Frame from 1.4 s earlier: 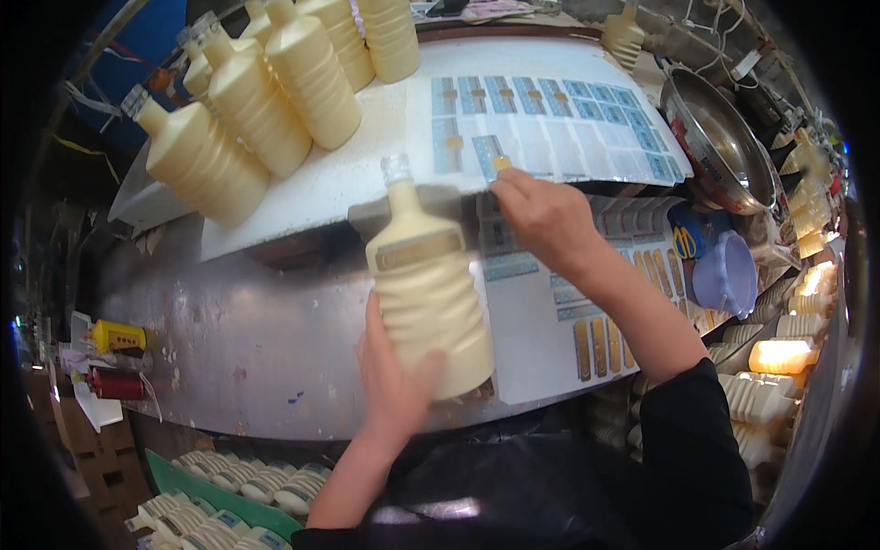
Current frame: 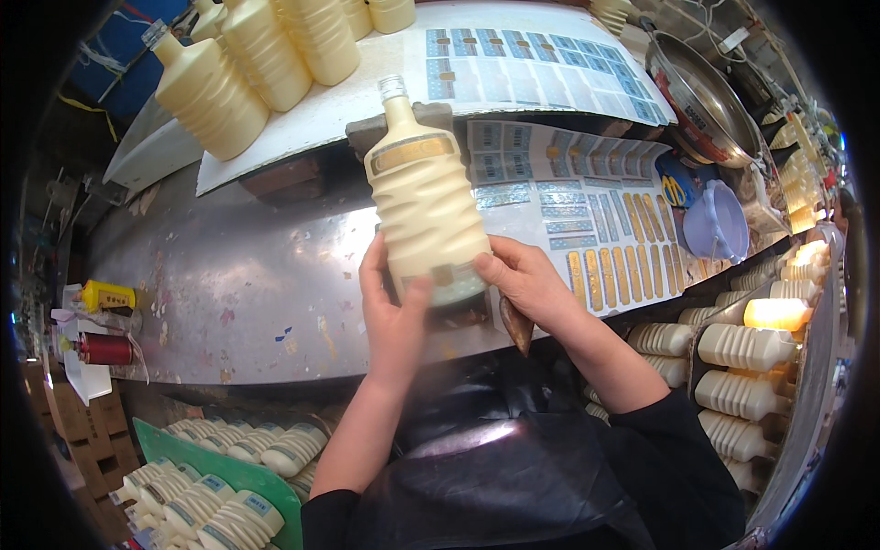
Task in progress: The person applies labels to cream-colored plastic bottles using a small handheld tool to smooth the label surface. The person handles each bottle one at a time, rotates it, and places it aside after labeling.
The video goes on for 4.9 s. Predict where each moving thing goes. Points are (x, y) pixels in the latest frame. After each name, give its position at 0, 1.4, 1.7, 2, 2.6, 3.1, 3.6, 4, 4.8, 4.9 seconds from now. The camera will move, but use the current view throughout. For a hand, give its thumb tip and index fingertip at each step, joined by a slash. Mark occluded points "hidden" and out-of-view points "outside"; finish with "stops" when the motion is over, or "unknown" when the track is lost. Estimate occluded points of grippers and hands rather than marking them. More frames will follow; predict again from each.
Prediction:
brown flat scraper: (516, 323) (513, 333) (519, 323) (520, 342) (525, 322) (525, 329) (511, 332) (508, 332) (512, 277) (509, 232)
left hand: (424, 271)/(382, 233) (403, 284)/(385, 249) (412, 290)/(384, 250) (429, 297)/(384, 253) (447, 296)/(391, 258) (425, 296)/(388, 259) (405, 276)/(387, 256) (403, 276)/(387, 256) (379, 277)/(386, 253) (371, 279)/(387, 253)
right hand: (475, 256)/(462, 247) (476, 266)/(462, 243) (485, 263)/(467, 254) (491, 274)/(470, 247) (505, 250)/(475, 254) (484, 261)/(470, 235) (464, 268)/(463, 237) (465, 271)/(463, 243) (509, 233)/(488, 222) (512, 223)/(498, 207)

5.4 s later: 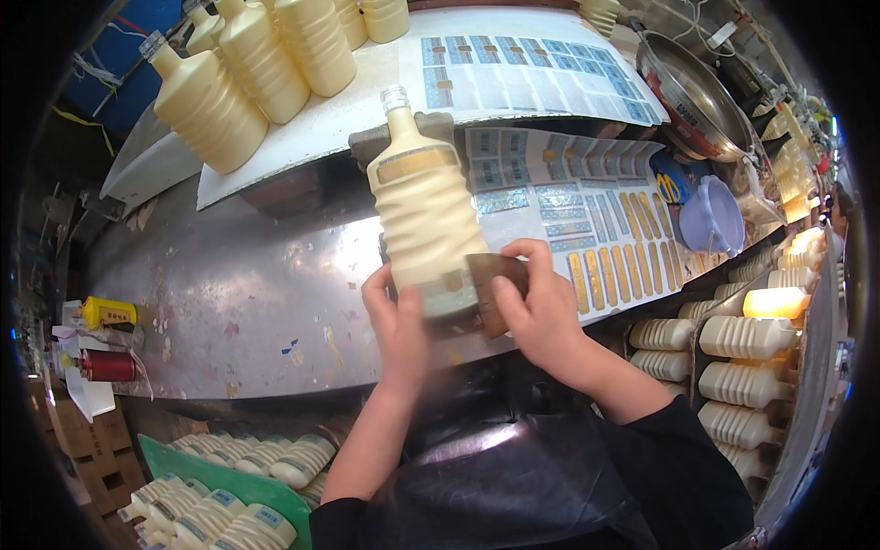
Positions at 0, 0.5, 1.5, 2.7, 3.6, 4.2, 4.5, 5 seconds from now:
brown flat scraper: (494, 286) (488, 295) (488, 298) hidden (454, 300) (523, 254) (533, 250) (575, 321)
blue label with gold patch: (445, 291) (447, 292) (433, 288) (454, 275) (433, 291) (434, 294) hidden hidden
left hand: (406, 285)/(393, 265) (441, 304)/(402, 265) (428, 305)/(383, 269) (436, 298)/(400, 264) (444, 304)/(394, 269) (421, 306)/(376, 267) (433, 304)/(411, 266) (394, 252)/(361, 209)
right hand: (498, 280)/(507, 251) (484, 300)/(488, 268) (503, 285)/(509, 258) (467, 336)/(457, 319) (462, 301)/(468, 276) (533, 235)/(533, 229) (547, 239)/(541, 213) (568, 279)/(555, 296)

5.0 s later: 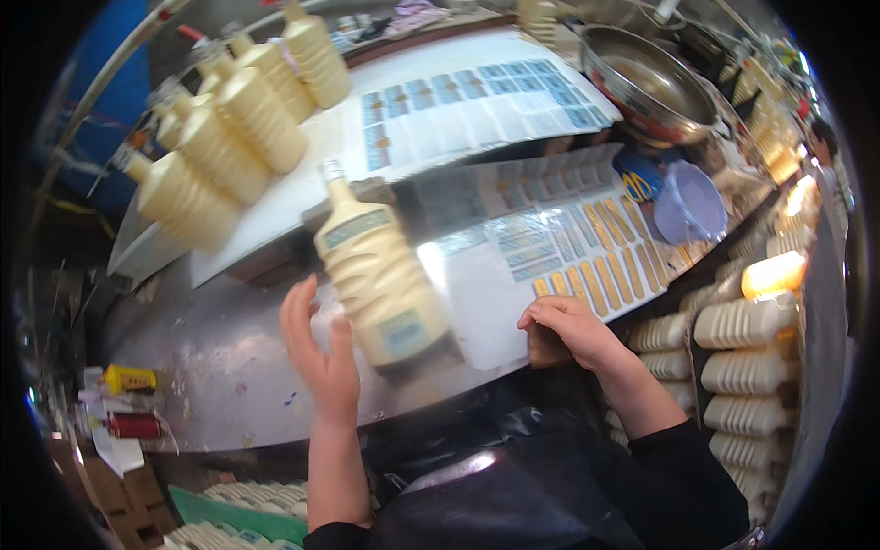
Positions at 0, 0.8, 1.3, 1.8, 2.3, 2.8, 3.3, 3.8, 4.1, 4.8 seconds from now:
cream ribbed bottle: (380, 282) (319, 337) (176, 311) (174, 297) stops
cream ribbed bottle: (187, 203) (187, 203) (187, 203) (187, 203) (211, 252) (395, 270) (376, 285) (373, 282) stops
brown flat scraper: (546, 346) (480, 331) (515, 301) (486, 310) (486, 336) (469, 339) (567, 363) (557, 372) (551, 376) (533, 391)
gold strip label: (542, 289) (542, 289) (542, 289) (542, 289) (542, 289) (542, 289) (542, 289) (545, 304) (545, 317) (470, 318)
left hand: (352, 314)/(320, 279) (247, 323)/(246, 306) (146, 293)/(141, 308) (142, 188)/(124, 185) (144, 196)/(163, 183) (384, 264)/(337, 232) (379, 293)/(330, 262) (368, 302)/(324, 274) (375, 305)/(325, 278) (474, 337)/(473, 322)
right hand: (532, 308)/(524, 325) (422, 302)/(401, 269) (467, 270)/(459, 271) (438, 280)/(431, 278) (434, 293)/(426, 286) (411, 300)/(417, 264) (549, 324)/(548, 315) (555, 370)/(553, 334) (561, 361)/(557, 341) (500, 338)/(486, 317)

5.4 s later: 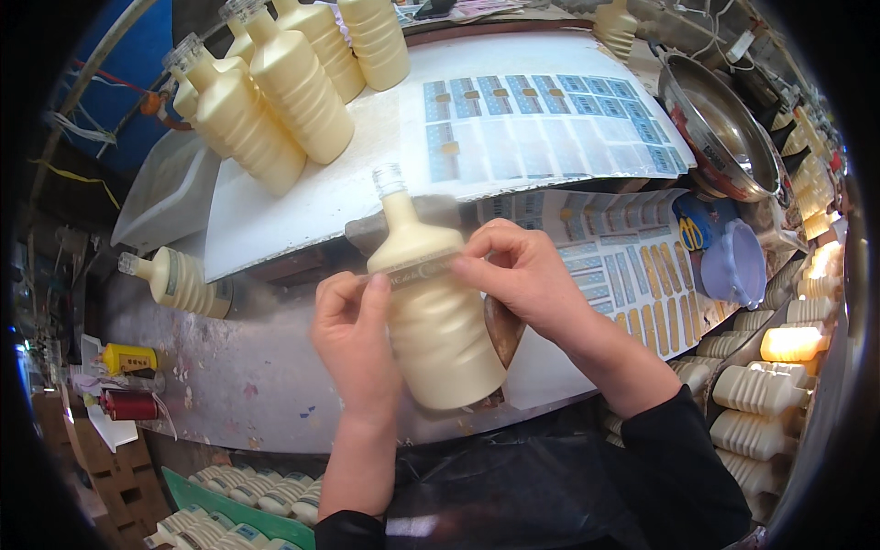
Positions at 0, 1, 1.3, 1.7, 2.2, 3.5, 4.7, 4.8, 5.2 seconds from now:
brown flat scraper: (503, 330) (485, 332) (484, 332) (499, 309) (494, 318) (502, 306) (482, 253) (492, 247) (494, 317)
left hand: (380, 281)/(377, 290) (406, 263)/(376, 246) (404, 263)/(376, 246) (397, 261)/(383, 242) (403, 259)/(383, 242) unknown
right hand: (457, 265)/(464, 273) (452, 264)/(464, 267) (455, 260)/(460, 255) (452, 240)/(444, 236) (443, 249)/(442, 240) (454, 237)/(445, 237) (490, 241)/(491, 217) (503, 239)/(503, 216) (459, 245)/(453, 239)

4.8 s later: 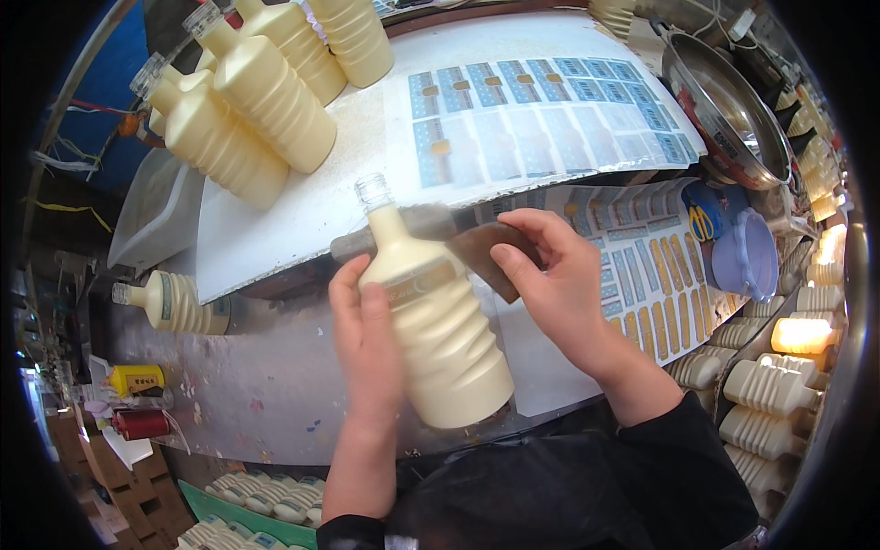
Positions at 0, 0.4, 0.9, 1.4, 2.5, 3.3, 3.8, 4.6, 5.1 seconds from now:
brown flat scraper: (488, 257) (494, 330) (488, 333) (491, 331) (533, 345) (504, 401) (497, 399) (498, 331) (499, 330)
gold strip label: (417, 285) (411, 280) (409, 284) (409, 283) (441, 273) (422, 304) (412, 301) (403, 284) (404, 282)
left hand: (366, 285)/(367, 260) (364, 300)/(371, 265) (375, 281)/(376, 265) (346, 278)/(367, 262) (444, 325)/(392, 274) (425, 355)/(390, 292) (405, 346)/(389, 281) (368, 280)/(390, 276) (352, 284)/(388, 268)
right hand: (500, 247)/(499, 221) (452, 256)/(447, 247) (427, 276)/(447, 247) (427, 276)/(451, 247) (473, 309)/(468, 258) (453, 353)/(461, 265) (441, 345)/(464, 270) (419, 288)/(456, 271) (420, 284)/(458, 266)

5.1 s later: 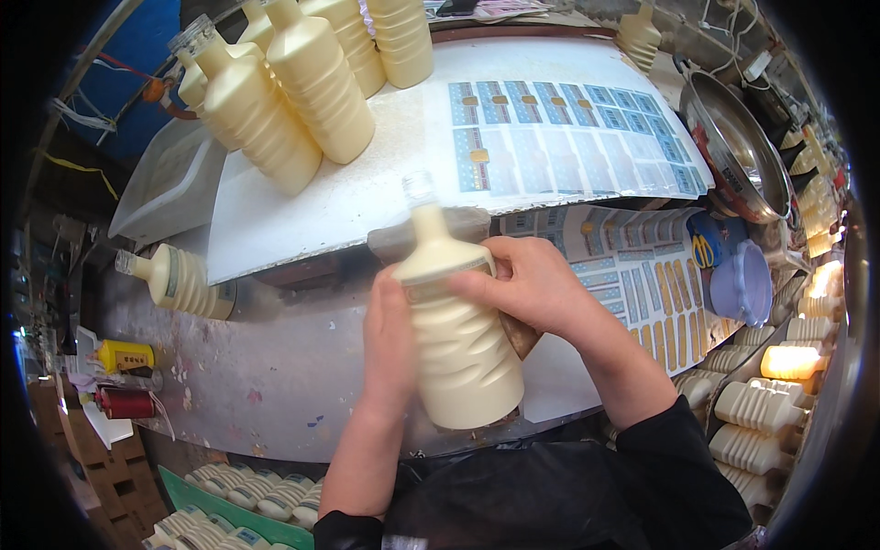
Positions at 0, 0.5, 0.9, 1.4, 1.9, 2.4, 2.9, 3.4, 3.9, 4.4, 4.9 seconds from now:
left hand: (383, 276)/(416, 266) (399, 279)/(425, 267) (394, 280)/(418, 266) (422, 282)/(401, 267) (427, 282)/(401, 267) (431, 277)/(403, 261) (437, 278)/(403, 261) (438, 279)/(402, 261) (431, 279)/(399, 260) stops
right hand: (454, 283)/(483, 271) (464, 266)/(466, 272) (471, 258)/(464, 269) (462, 263)/(463, 268) (467, 259)/(464, 270) (456, 269)/(472, 272) (461, 263)/(471, 271) (477, 251)/(468, 274) stops

